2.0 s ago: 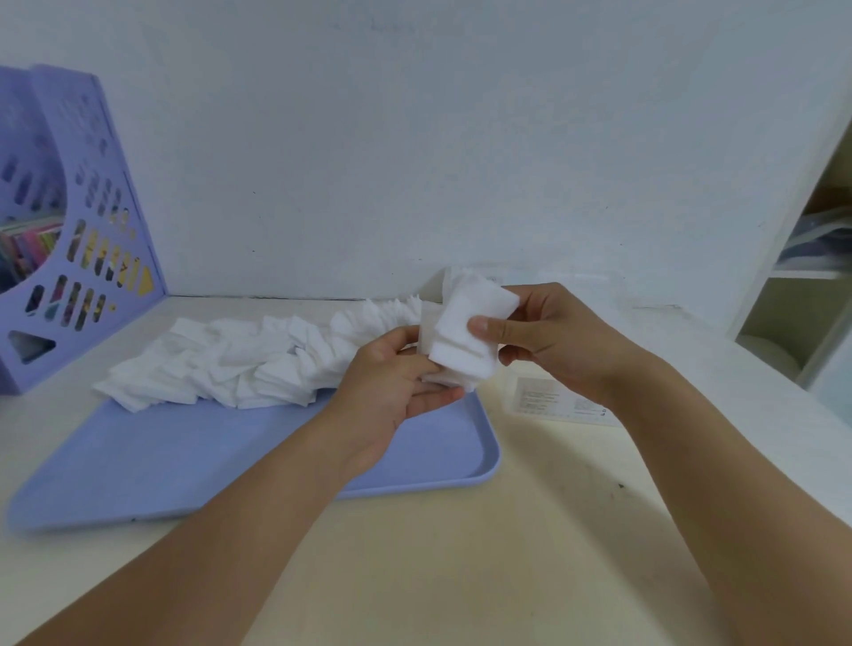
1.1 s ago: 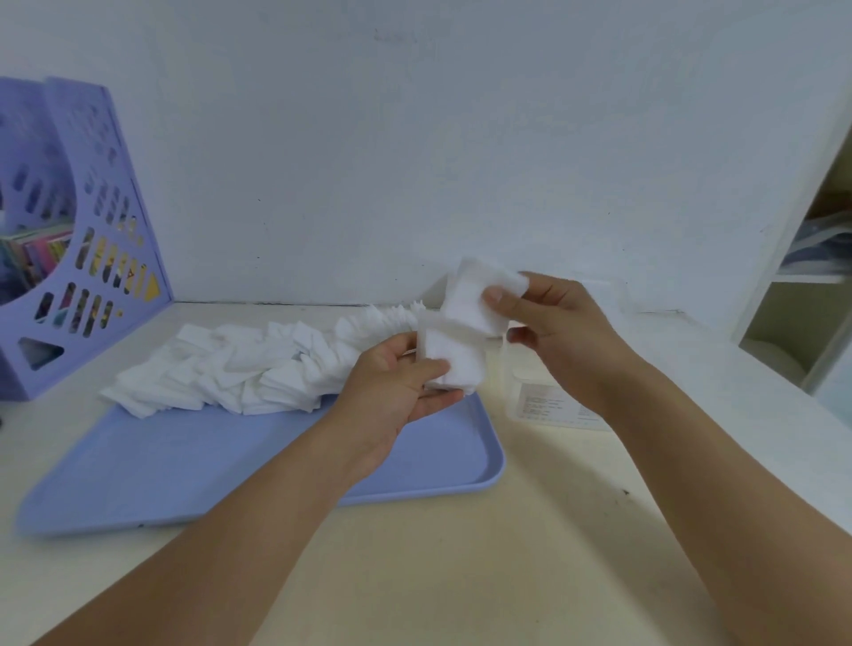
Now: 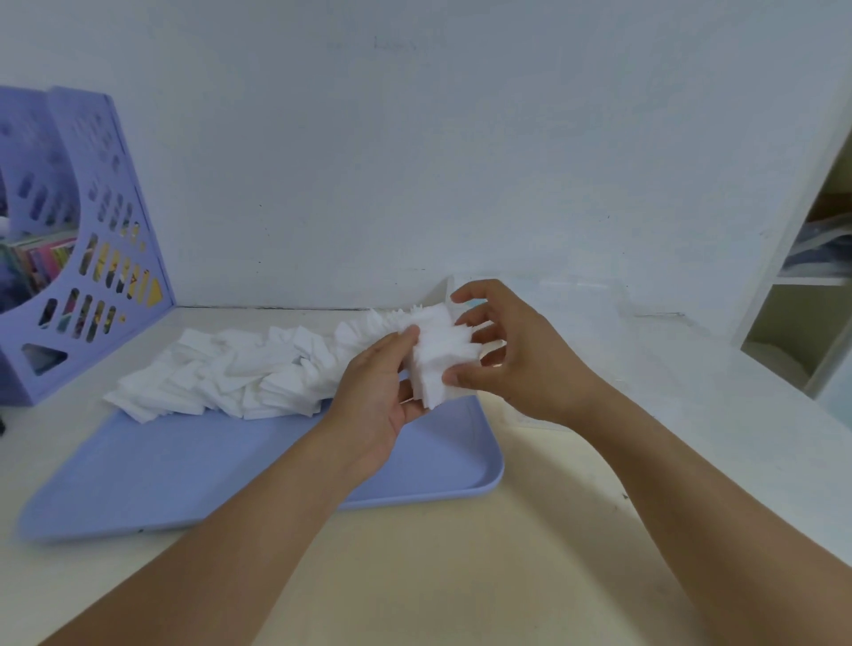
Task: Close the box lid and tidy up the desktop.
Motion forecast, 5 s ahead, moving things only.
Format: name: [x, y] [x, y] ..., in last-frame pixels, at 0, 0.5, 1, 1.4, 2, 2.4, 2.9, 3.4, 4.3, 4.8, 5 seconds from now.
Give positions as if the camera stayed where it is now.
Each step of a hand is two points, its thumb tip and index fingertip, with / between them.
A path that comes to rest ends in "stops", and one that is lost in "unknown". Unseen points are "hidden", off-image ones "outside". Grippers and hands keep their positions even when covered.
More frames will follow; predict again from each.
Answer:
stack of white cotton pads: [442, 354] [438, 353] [448, 353] [448, 351] [455, 360] [431, 369] [609, 302] [596, 357] [595, 368] stops
left hand: [414, 332]/[433, 331] [407, 335]/[424, 333] [400, 339]/[424, 332] [412, 326]/[446, 329] [463, 334]/[473, 348] [440, 325]/[438, 320] [555, 355]/[525, 295] [558, 422]/[522, 419] [434, 313]/[445, 301] [241, 373]/[271, 351] [274, 376]/[299, 371]
right hand: [446, 378]/[452, 302] [447, 380]/[444, 298] [456, 377]/[451, 349] [453, 368]/[445, 331] [468, 285]/[461, 255] [418, 328]/[423, 305] [591, 289]/[610, 308] [575, 367]/[605, 324] [468, 329]/[470, 312] [321, 406]/[335, 356] [341, 384]/[339, 347]

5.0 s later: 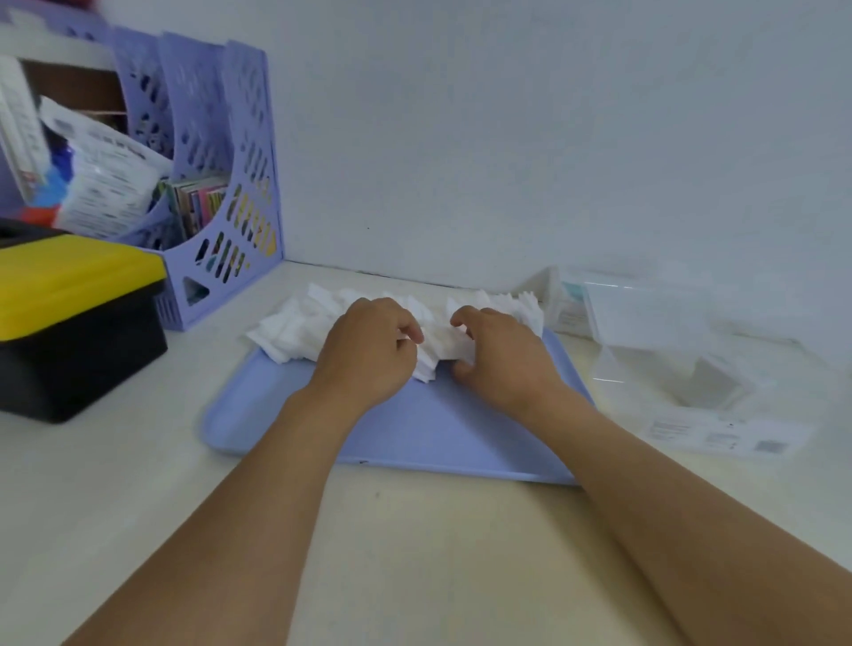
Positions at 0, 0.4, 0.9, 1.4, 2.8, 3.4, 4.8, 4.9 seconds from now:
stack of white cotton pads: [446, 344] [504, 301] [626, 308] [606, 334] [597, 337] [577, 332] [642, 325] [724, 298]
left hand: [397, 340]/[419, 339] [421, 299]/[417, 317] [594, 343]/[606, 325] [573, 348]/[590, 350] [567, 336]/[584, 336] [567, 328]/[572, 327] [614, 369]/[589, 314] [631, 397]/[628, 340]
right hand: [455, 358]/[454, 322] [514, 312]/[506, 297] [632, 318]/[617, 306] [618, 346]/[602, 334] [609, 345]/[592, 338] [588, 340]/[600, 338] [643, 322]/[642, 323] [724, 302]/[724, 306]

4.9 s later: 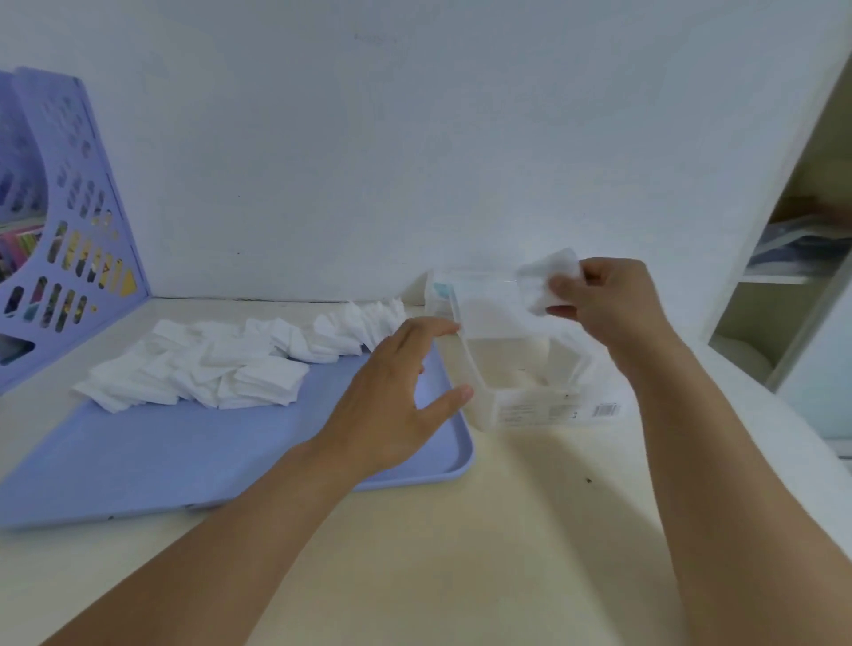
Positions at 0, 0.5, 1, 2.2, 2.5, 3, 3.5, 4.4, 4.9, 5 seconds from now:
stack of white cotton pads: [550, 281] [546, 361] [544, 361] hidden hidden hidden hidden hidden hidden hidden
stack of white cotton pads: hidden hidden hidden hidden hidden [252, 381] [274, 366] [386, 325] [430, 326] [426, 332]
left hand: [469, 387]/[460, 333] [484, 400]/[493, 388] [482, 398]/[488, 386] [481, 397]/[488, 383] [379, 338]/[398, 326] [164, 370]/[120, 351] [192, 365]/[186, 327] [380, 290]/[378, 297] [393, 336]/[414, 330] [399, 339]/[429, 329]
right hand: [551, 285]/[556, 289] [532, 359]/[560, 346] [526, 323]/[559, 296] [476, 342]/[490, 344] [413, 315]/[410, 297] [235, 405]/[262, 364] [264, 377]/[260, 349] [403, 321]/[383, 328] [439, 300]/[421, 306] [431, 309]/[412, 316]

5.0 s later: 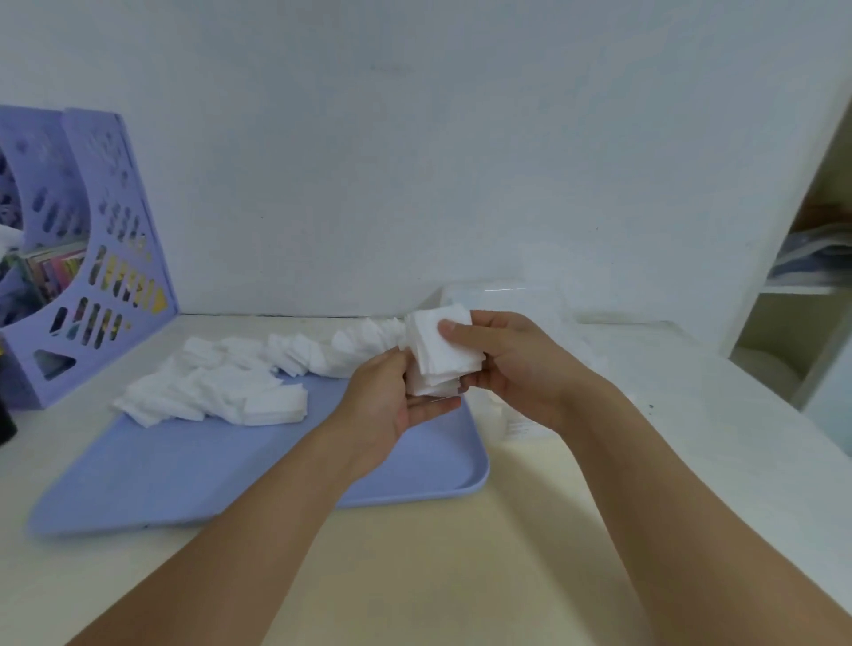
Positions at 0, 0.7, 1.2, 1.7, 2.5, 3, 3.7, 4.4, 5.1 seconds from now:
left hand: [414, 356]/[443, 346] [430, 330]/[455, 346] [420, 337]/[443, 344] [410, 341]/[439, 348] [406, 343]/[436, 344] [411, 340]/[444, 337] [439, 353]/[461, 349] [429, 359]/[451, 351] [429, 362]/[452, 352]
right hand: [445, 327]/[427, 334] [438, 341]/[440, 349] [441, 346]/[459, 360] [443, 337]/[456, 348] [453, 339]/[460, 355] [435, 333]/[436, 333] [460, 350]/[452, 336] stops

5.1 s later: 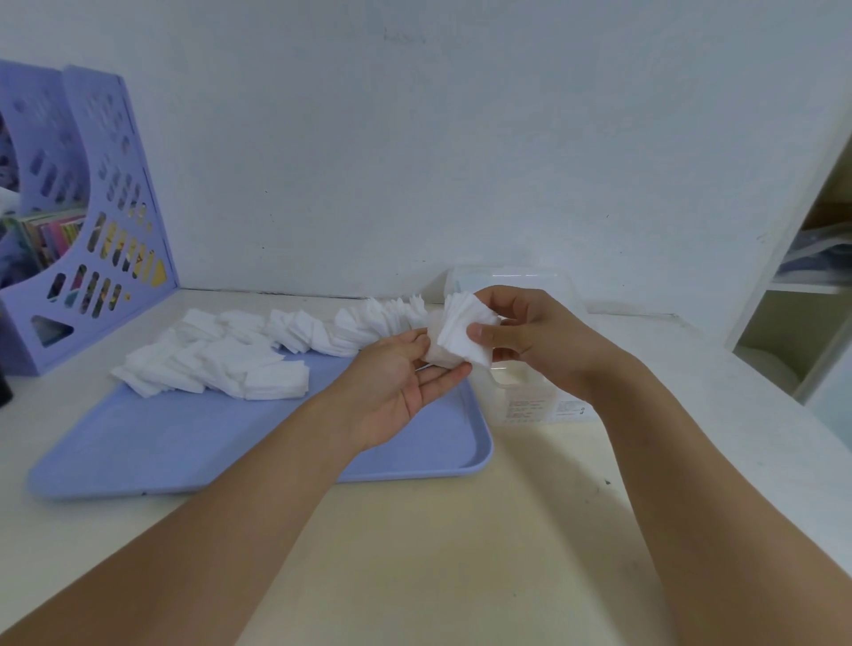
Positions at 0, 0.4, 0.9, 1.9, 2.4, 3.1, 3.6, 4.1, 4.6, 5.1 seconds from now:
stack of white cotton pads: [462, 330] [460, 332] [456, 334] [458, 363] [460, 320] [526, 357] [526, 370] [529, 368] [533, 365] [536, 363]
left hand: [434, 342]/[458, 333] [441, 337]/[458, 327] [430, 334]/[454, 331] [461, 359]/[486, 338] [449, 330]/[440, 296] [491, 392]/[501, 387] [495, 393]/[505, 393] [496, 396]/[507, 392] [449, 335]/[460, 319] [207, 341]/[179, 311]
right hand: [472, 332]/[459, 318] [469, 328]/[457, 315] [468, 332]/[458, 309] [440, 289]/[433, 268] [463, 331]/[457, 322] [509, 343]/[569, 337] [503, 348]/[555, 343] [501, 377]/[547, 310] [481, 287]/[491, 266] [238, 402]/[239, 341]

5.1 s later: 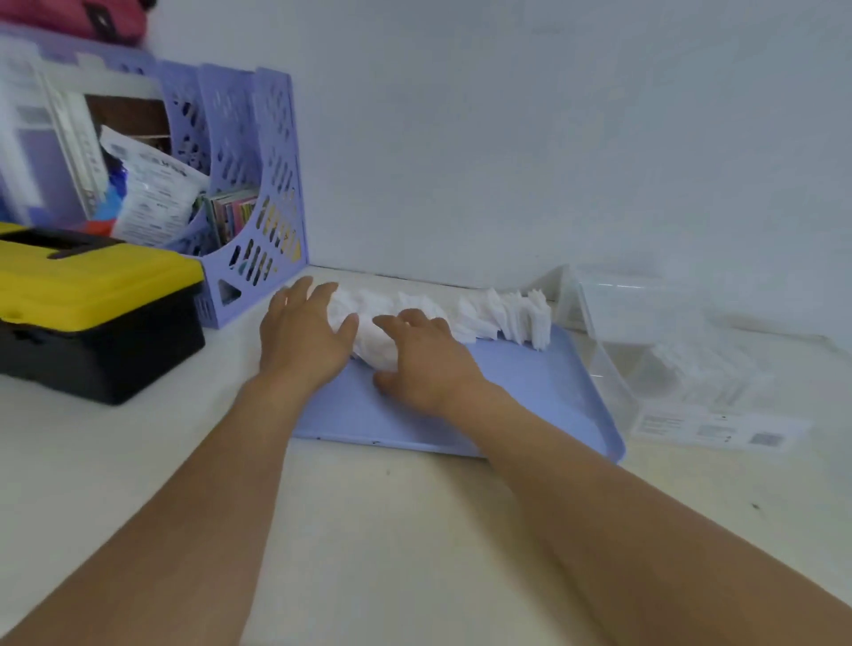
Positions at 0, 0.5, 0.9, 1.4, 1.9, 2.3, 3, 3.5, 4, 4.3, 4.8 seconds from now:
stack of white cotton pads: [374, 342] [410, 354] [491, 369] [542, 311] [536, 316] [552, 316] [562, 329] [564, 335] [564, 322] [566, 319] [565, 341]
left hand: [350, 314]/[326, 285] [394, 338]/[387, 332] [486, 360]/[475, 361] [485, 333]/[472, 315] [527, 309]/[530, 306] [527, 307]/[534, 302] [536, 316]/[541, 309] [538, 289]/[546, 311] [541, 325]/[544, 313] [537, 327]/[550, 328] [572, 319]/[571, 330]
right hand: [376, 371]/[376, 317] [426, 379]/[426, 352] [483, 389]/[506, 382] [547, 320]/[550, 336] [551, 310]/[552, 308] [572, 309]/[576, 319] [566, 315]/[567, 325] [562, 322]/[565, 326] [596, 306]/[582, 263] [577, 319]/[587, 243] [557, 351]/[565, 290]

